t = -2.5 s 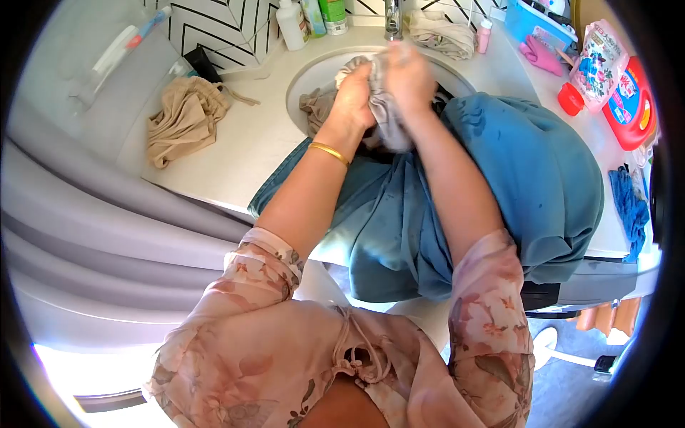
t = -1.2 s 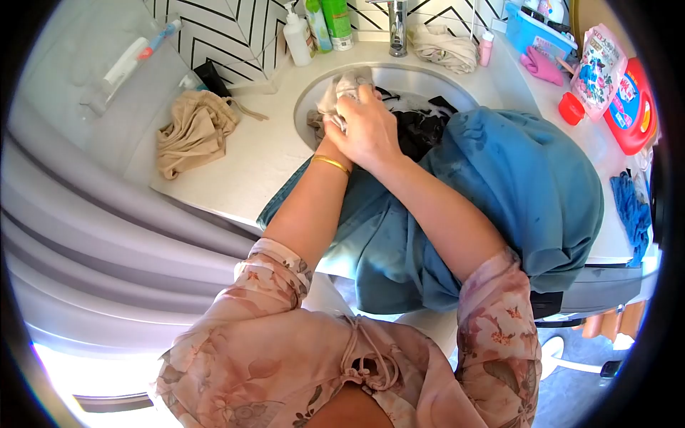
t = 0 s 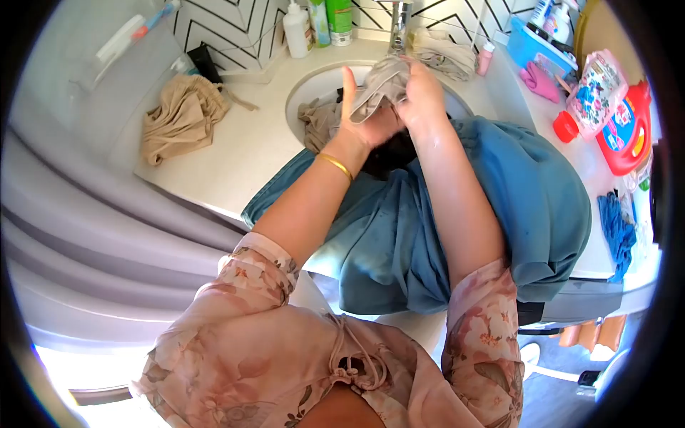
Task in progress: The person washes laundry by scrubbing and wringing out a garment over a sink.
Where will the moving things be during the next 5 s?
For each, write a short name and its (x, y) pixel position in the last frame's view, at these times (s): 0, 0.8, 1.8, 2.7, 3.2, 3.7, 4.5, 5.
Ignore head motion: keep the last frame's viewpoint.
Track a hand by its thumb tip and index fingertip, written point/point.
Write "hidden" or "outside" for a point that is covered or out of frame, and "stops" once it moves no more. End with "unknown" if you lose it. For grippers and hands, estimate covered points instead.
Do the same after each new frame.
light grey-beige garment: (383, 83) (388, 99) (347, 107) (355, 94) (362, 102) (395, 109) (397, 103) (343, 99)
left hand: (350, 68)/(397, 75) (377, 82)/(391, 80) (363, 86)/(379, 89) (360, 94)/(375, 95) (372, 89)/(387, 86) (394, 87)/(404, 91) (380, 75)/(405, 78) (335, 71)/(348, 71)
right hand: (407, 61)/(399, 57) (403, 72)/(405, 82) (358, 94)/(370, 91) (385, 81)/(395, 83) (399, 76)/(403, 82) (407, 76)/(407, 83) (409, 77)/(410, 75) (350, 105)/(356, 85)

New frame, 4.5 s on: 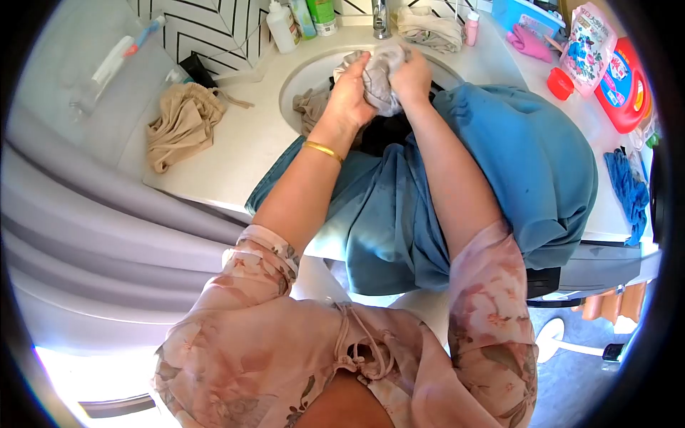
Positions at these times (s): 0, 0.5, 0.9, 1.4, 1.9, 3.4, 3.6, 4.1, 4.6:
light grey-beige garment: (381, 79) (327, 83) (340, 79) (358, 78) (376, 84) (356, 90) (367, 88) (325, 95) (338, 89)
left hand: (359, 54)/(384, 54) (317, 59)/(330, 57) (344, 69)/(360, 64) (332, 48)/(347, 48) (359, 63)/(372, 64) (372, 86)/(371, 87) (360, 61)/(371, 60) (340, 67)/(355, 63) (345, 62)/(362, 59)
right hand: (389, 53)/(391, 51) (332, 86)/(336, 67) (358, 61)/(367, 56) (381, 48)/(359, 63) (382, 58)/(389, 63) (370, 55)/(377, 60) (372, 57)/(379, 63) (370, 52)/(374, 53) (344, 65)/(355, 66)

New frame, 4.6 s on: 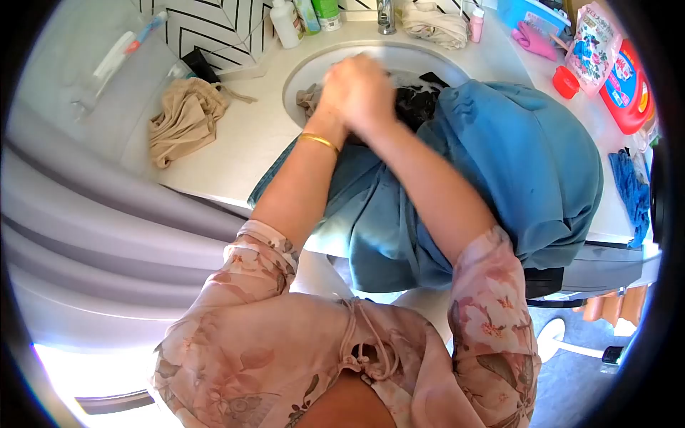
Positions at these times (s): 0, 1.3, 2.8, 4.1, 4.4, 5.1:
light grey-beige garment: (342, 83) (369, 66) (376, 69) (359, 74) (343, 76) (360, 86)
left hand: (349, 57)/(366, 53) (331, 32)/(354, 26) (332, 36)/(348, 31) (317, 38)/(335, 25) (310, 42)/(329, 23) (357, 58)/(370, 58)
right hand: (349, 60)/(360, 61) (401, 32)/(397, 41) (428, 13)/(405, 16) (410, 19)/(389, 33) (371, 58)/(368, 62) (358, 50)/(360, 61)

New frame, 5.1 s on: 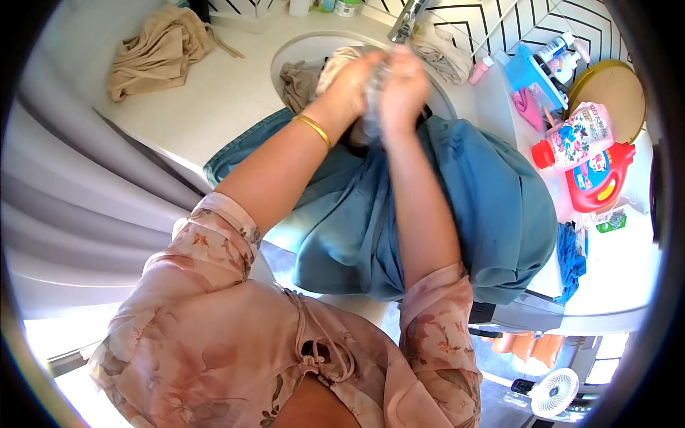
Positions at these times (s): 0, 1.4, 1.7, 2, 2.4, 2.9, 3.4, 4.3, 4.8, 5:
light grey-beige garment: (371, 88) (332, 66) (329, 67) (399, 87) (434, 71) (399, 84) (370, 115) (371, 116) (384, 98) (388, 90)
left hand: (380, 60)/(392, 65) (375, 55)/(386, 60) (357, 57)/(373, 56) (394, 51)/(407, 64) (416, 110)/(401, 50) (384, 47)/(398, 51) (374, 63)/(393, 70) (366, 58)/(383, 67) (375, 50)/(385, 64) (389, 60)/(386, 55)
right hand: (390, 55)/(384, 65) (385, 51)/(383, 56) (360, 60)/(374, 57) (420, 63)/(407, 56) (465, 63)/(453, 46) (467, 69)/(452, 57) (388, 67)/(397, 75) (380, 40)/(385, 52) (405, 23)/(404, 36) (428, 21)/(407, 31)

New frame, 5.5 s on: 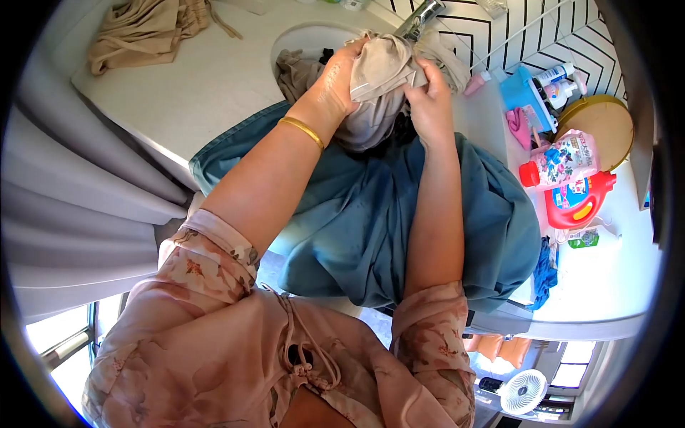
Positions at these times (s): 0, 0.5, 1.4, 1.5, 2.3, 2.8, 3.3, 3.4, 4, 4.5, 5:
light grey-beige garment: (379, 86) (383, 92) (406, 98) (395, 94) (381, 108) (358, 113) (393, 107) (385, 102) (403, 116) (396, 106) (358, 107)
left hand: (365, 39)/(388, 41) (372, 47)/(394, 49) (385, 43)/(402, 50) (381, 36)/(403, 45) (373, 48)/(384, 56) (388, 77)/(396, 90) (398, 70)/(403, 66) (391, 64)/(403, 61) (419, 82)/(406, 68) (387, 66)/(400, 60) (372, 59)/(388, 67)
right hand: (405, 75)/(411, 56) (431, 75)/(428, 68) (490, 84)/(474, 81) (464, 78)/(430, 75) (414, 73)/(417, 80) (386, 70)/(387, 83) (456, 70)/(437, 71) (437, 71)/(420, 72) (473, 76)/(463, 68) (457, 83)/(447, 89) (395, 65)/(398, 72)

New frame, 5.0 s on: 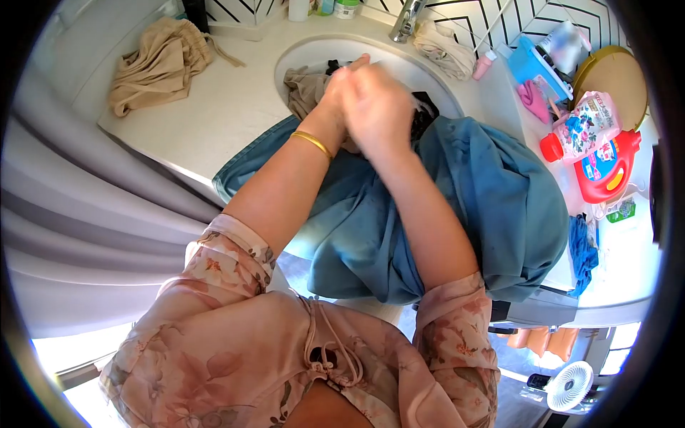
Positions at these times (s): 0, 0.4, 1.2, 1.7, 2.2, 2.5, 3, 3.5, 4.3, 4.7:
light grey-beige garment: (355, 109) (357, 120) (399, 131) (374, 119) (381, 105) (377, 108) (382, 115) (414, 103) (391, 98) (387, 121)
left hand: (361, 61)/(380, 66) (379, 83)/(393, 81) (400, 80)/(409, 87) (385, 78)/(399, 82) (352, 50)/(381, 51) (358, 61)/(378, 64) (383, 68)/(397, 77) (379, 53)/(409, 64) (366, 45)/(389, 49) (391, 74)/(402, 82)
right hand: (374, 62)/(380, 68) (392, 69)/(396, 77) (406, 77)/(406, 83) (393, 77)/(397, 81) (385, 83)/(396, 69) (398, 78)/(400, 69) (401, 71)/(413, 70) (483, 76)/(464, 54) (431, 64)/(412, 60) (411, 72)/(413, 80)

